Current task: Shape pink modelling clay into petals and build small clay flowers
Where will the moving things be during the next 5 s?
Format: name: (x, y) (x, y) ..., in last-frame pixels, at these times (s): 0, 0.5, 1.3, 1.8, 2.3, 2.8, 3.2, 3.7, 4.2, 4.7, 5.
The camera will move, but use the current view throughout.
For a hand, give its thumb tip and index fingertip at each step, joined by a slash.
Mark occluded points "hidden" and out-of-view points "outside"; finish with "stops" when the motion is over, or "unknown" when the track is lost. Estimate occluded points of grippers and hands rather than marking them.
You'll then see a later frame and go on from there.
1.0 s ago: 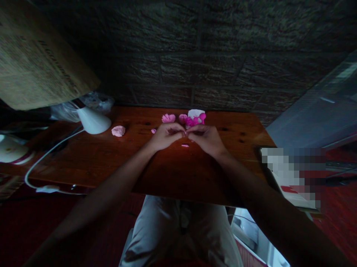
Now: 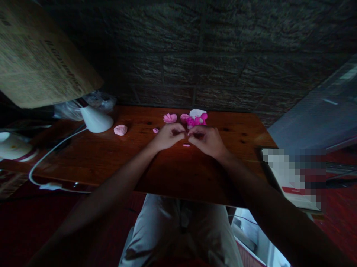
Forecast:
small pink clay strip: (186, 145) (186, 145) (186, 145) (188, 145) (187, 136) (187, 132) (186, 131) (187, 128) (185, 127) stops
left hand: (185, 134)/(184, 137) (156, 123)/(157, 125) (158, 131)/(160, 131) (189, 148)/(190, 146) (187, 138)/(188, 137) (189, 138)/(188, 134) (188, 137)/(186, 133) (188, 134)/(188, 130) (187, 132)/(186, 127) stops
right hand: (188, 138)/(187, 139) (192, 130)/(188, 127) (186, 134)/(186, 132) (189, 128)/(188, 132) (190, 127)/(189, 128) (192, 127)/(190, 126) (191, 130)/(189, 126) (190, 130)/(189, 126) (189, 128)/(188, 130) (192, 126)/(190, 124) (191, 126)/(195, 122)

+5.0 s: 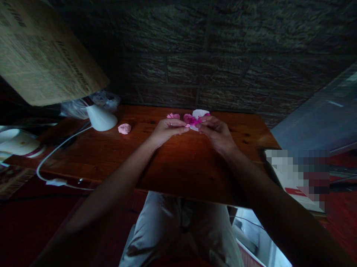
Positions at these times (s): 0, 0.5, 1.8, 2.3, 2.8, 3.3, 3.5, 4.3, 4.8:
right hand: (194, 125)/(198, 122) (195, 128)/(194, 125) (194, 128)/(193, 125) (193, 130)/(197, 126) (192, 131)/(193, 127) (193, 131)/(193, 126) (193, 132)/(193, 128) (191, 134)/(191, 131) (193, 130)/(192, 128)

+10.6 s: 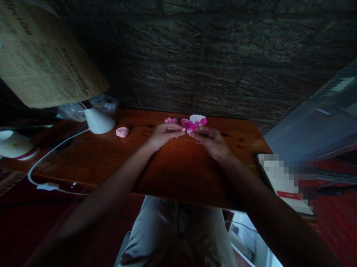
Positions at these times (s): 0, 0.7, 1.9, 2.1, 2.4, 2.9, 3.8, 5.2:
right hand: (189, 134)/(192, 132) (191, 135)/(192, 130) (193, 134)/(200, 132) (192, 134)/(193, 131) (192, 133)/(192, 131) (190, 135)/(198, 134) (189, 137)/(188, 133) (188, 139)/(188, 135)

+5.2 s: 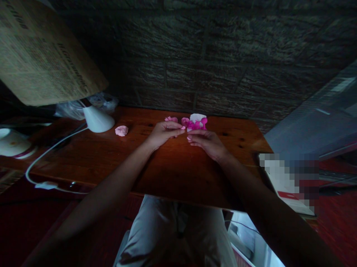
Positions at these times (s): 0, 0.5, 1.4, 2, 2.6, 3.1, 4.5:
small pink clay petal piece: (189, 139) (189, 132) (189, 131) (190, 136) (189, 133) stops

